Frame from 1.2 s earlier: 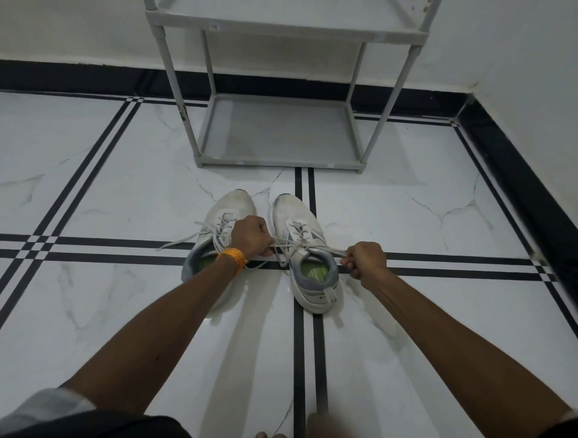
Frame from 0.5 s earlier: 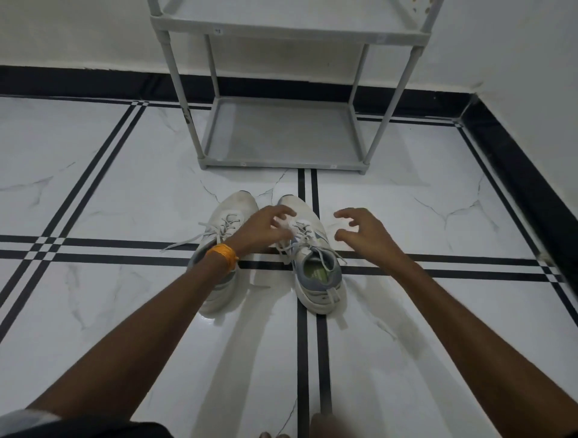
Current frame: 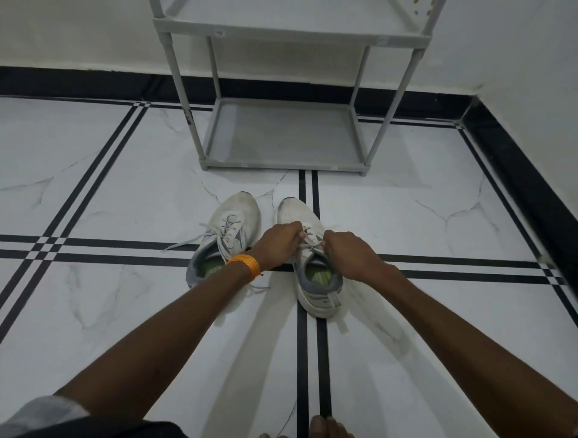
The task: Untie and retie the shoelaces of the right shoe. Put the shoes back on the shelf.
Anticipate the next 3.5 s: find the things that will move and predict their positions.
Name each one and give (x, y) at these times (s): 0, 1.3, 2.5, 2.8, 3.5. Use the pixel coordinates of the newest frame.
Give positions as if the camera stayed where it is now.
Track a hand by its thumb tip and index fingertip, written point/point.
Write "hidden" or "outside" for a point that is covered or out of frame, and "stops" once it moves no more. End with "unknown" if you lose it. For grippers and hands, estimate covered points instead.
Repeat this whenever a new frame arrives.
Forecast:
white sneaker, left foot: (226, 242) (224, 251) outside outside outside
white sneaker, right foot: (311, 256) (300, 254) outside outside outside
left hand: (301, 230)/(295, 239) (214, 268)/(203, 248) outside outside outside
right hand: (323, 250)/(329, 246) (304, 268)/(320, 249) outside outside outside

